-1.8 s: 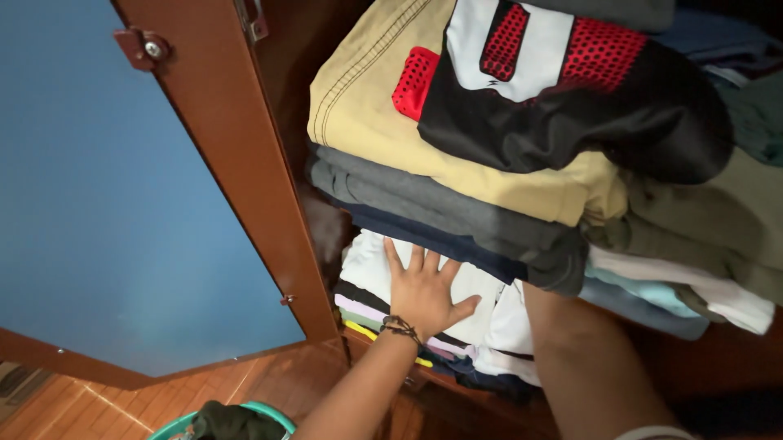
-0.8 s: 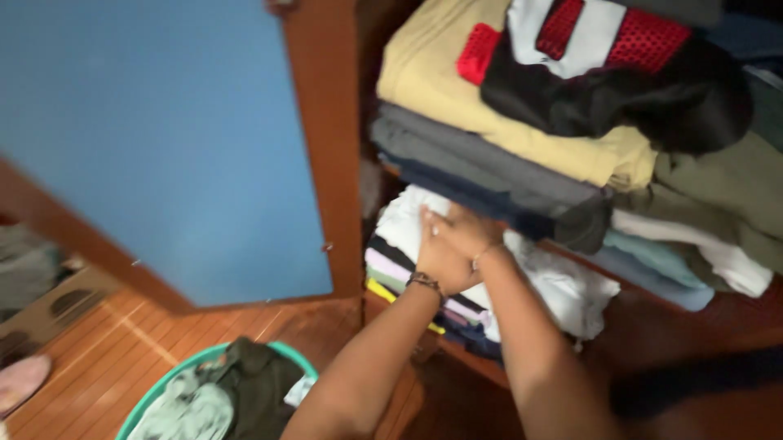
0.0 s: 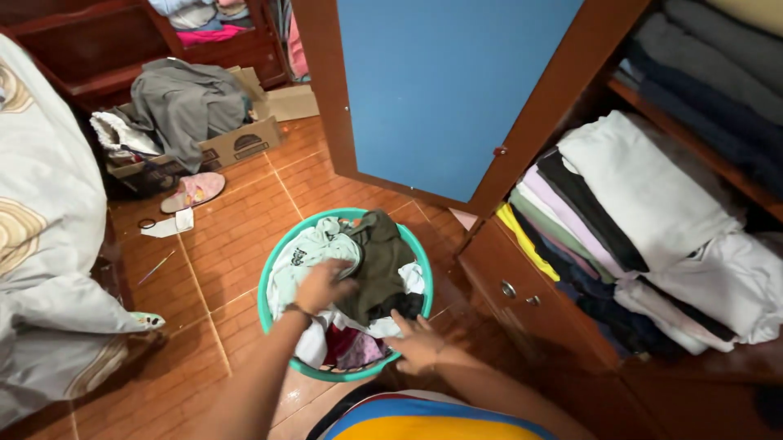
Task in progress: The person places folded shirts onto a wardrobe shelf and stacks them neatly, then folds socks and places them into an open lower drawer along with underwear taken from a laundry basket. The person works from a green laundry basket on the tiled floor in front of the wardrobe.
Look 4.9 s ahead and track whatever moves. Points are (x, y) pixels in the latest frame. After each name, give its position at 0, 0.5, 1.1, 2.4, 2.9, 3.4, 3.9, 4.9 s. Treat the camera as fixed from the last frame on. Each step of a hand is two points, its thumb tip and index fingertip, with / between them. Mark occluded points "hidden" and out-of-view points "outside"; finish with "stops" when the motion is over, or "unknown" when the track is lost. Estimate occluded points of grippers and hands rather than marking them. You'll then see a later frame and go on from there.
mint green FOCUS t-shirt: (312, 257) (319, 253) (358, 259) (575, 212) (607, 181) (607, 177) (684, 203) (767, 140)
left hand: (351, 286)/(347, 265) (346, 275)/(338, 265) (367, 209)/(368, 200) (563, 217)/(566, 166) (535, 102)/(558, 76) (640, 63)/(701, 24) (478, 53)/(504, 3) outside
right hand: (401, 363)/(385, 331) (414, 363)/(403, 341) (434, 311)/(427, 298) (620, 246)/(634, 154) outside (695, 147)/(688, 88) outside unknown

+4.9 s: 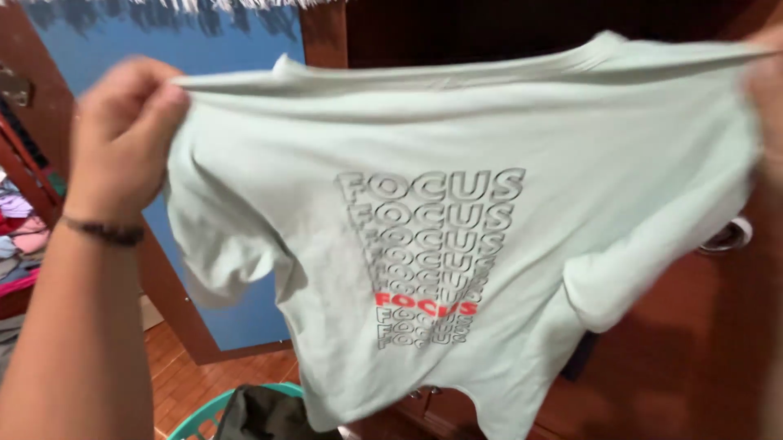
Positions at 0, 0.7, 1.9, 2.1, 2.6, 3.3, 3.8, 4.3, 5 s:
mint green FOCUS t-shirt: (434, 220) (457, 275) (420, 241) (403, 234) (419, 234) (422, 214) (423, 263) (457, 258) (441, 312)
left hand: (187, 95)/(191, 102) (435, 179)/(458, 145) (485, 92)/(457, 83) (466, 105)/(440, 82) (349, 116)/(341, 107) (343, 77)/(325, 79) (379, 152)/(372, 155) (455, 149)/(449, 132) (415, 245)/(434, 242)

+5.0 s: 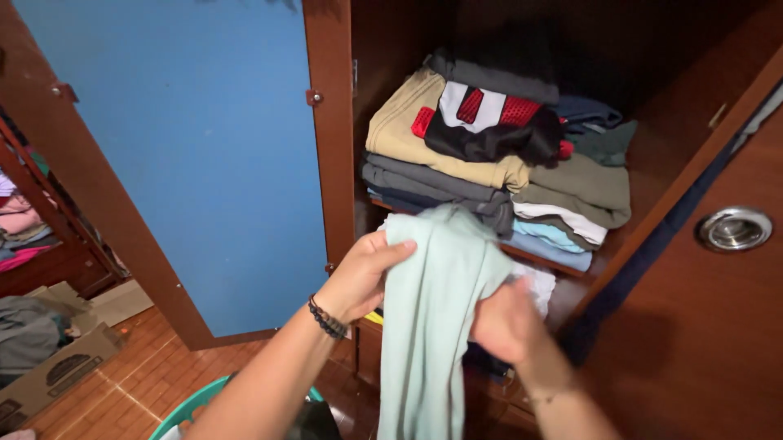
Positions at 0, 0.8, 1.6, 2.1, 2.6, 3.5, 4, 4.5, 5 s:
mint green FOCUS t-shirt: (434, 306) (416, 316) (421, 282) (455, 341) (424, 354) (409, 350) (430, 363) (434, 413) (432, 333)
left hand: (408, 238)/(428, 235) (374, 207)/(377, 196) (359, 230)/(391, 210) (415, 297)/(414, 281) (418, 290)/(432, 266) (385, 320)/(422, 315) (372, 317)/(416, 307) (405, 408)/(430, 383) (391, 319)/(421, 299)
right hand: (522, 257)/(460, 240) (512, 265)/(512, 249) (512, 265)/(512, 256) (537, 251)/(545, 241) (444, 313)/(441, 305) (393, 299)/(393, 316) (365, 350)/(361, 288) (408, 342)/(423, 335) (524, 356)/(512, 334)

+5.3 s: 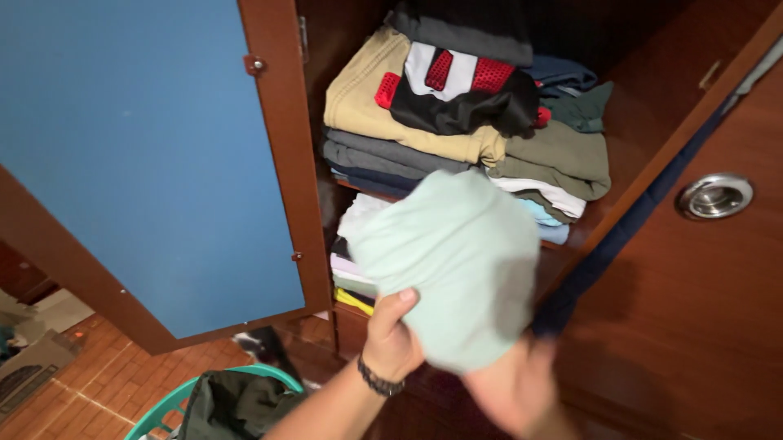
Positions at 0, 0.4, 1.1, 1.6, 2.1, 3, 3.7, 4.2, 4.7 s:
mint green FOCUS t-shirt: (453, 263) (502, 36) (475, 33) (436, 42) (418, 48) (411, 68) (435, 62) (437, 63) (439, 101)
left hand: (411, 292)/(434, 245) (394, 25)/(404, 0) (416, 62)/(421, 31) (384, 38)/(383, 30) (429, 85)/(408, 48) (446, 103)/(411, 53) (450, 106)/(428, 63) (445, 108)/(427, 70) (370, 246)/(361, 228)
right hand: (538, 329)/(472, 285) (552, 29)/(551, 12) (503, 88)/(506, 59) (467, 116)/(458, 91) (461, 75)/(444, 42) (457, 56)/(450, 48) (458, 33)/(480, 36) (505, 81)/(516, 69) (479, 230)/(477, 211)

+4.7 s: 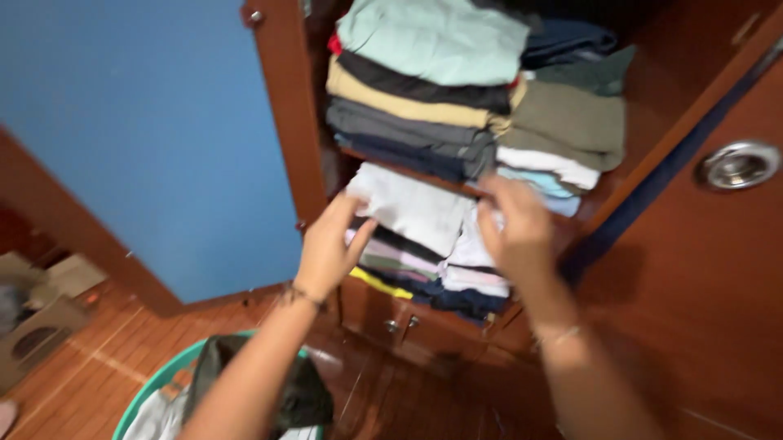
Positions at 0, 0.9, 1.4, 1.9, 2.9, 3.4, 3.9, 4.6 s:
dark olive green garment: (263, 379) (272, 379) (332, 365) (394, 321) (388, 308) (377, 319) (430, 304) (420, 325)
left hand: (373, 220)/(364, 201) (256, 355)/(252, 346) (324, 290)/(320, 283) (361, 242)/(376, 265) (367, 286)/(367, 256) (384, 296)/(386, 263) (373, 265)/(366, 239) (388, 306)/(400, 295)
right hand: (483, 207)/(483, 186) (342, 431)/(340, 399) (389, 297)/(383, 282) (436, 303)/(422, 295) (487, 282)/(471, 273) (446, 288)/(454, 237) (464, 259)/(457, 255) (447, 227)/(439, 222)

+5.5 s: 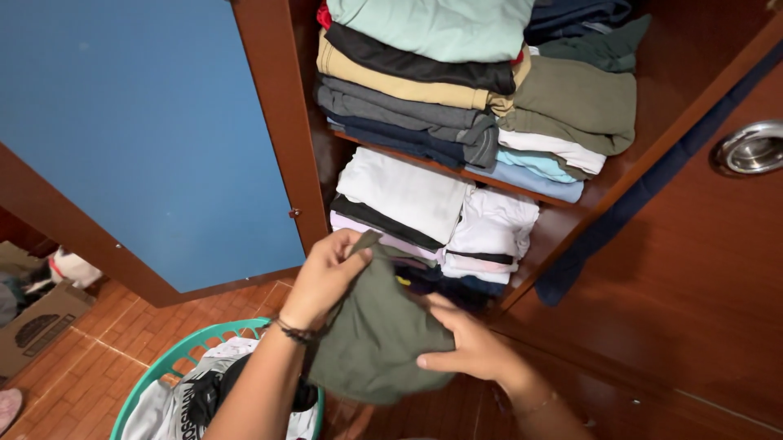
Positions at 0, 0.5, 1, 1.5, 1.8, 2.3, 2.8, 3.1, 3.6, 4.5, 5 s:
dark olive green garment: (379, 330) (452, 284) (477, 241) (489, 229) (497, 218) (489, 232) (492, 237) (490, 235) (500, 229) stops
black cap with bat logo: (242, 385) (242, 385) (242, 385) (242, 385) (242, 385) (242, 385) (242, 385) (242, 385) (272, 394) (251, 375) (321, 305)
left hand: (371, 255)/(372, 251) (421, 298)/(405, 294) (440, 223)/(464, 226) (481, 163)/(476, 141) (451, 173)/(448, 156) (431, 177)/(403, 180) (422, 181)/(410, 165) (390, 296)/(392, 281) (273, 388)/(238, 369) (217, 345)/(208, 338) (320, 366)/(330, 335)
right hand: (420, 356)/(417, 319) (451, 294)/(455, 276) (452, 317)/(456, 276) (487, 292)/(482, 256) (475, 217)/(480, 188) (466, 202)/(486, 186) (465, 207)/(486, 188) (470, 210)/(486, 186) (412, 289)/(405, 269) (377, 372)/(371, 365) (377, 303)/(344, 297)

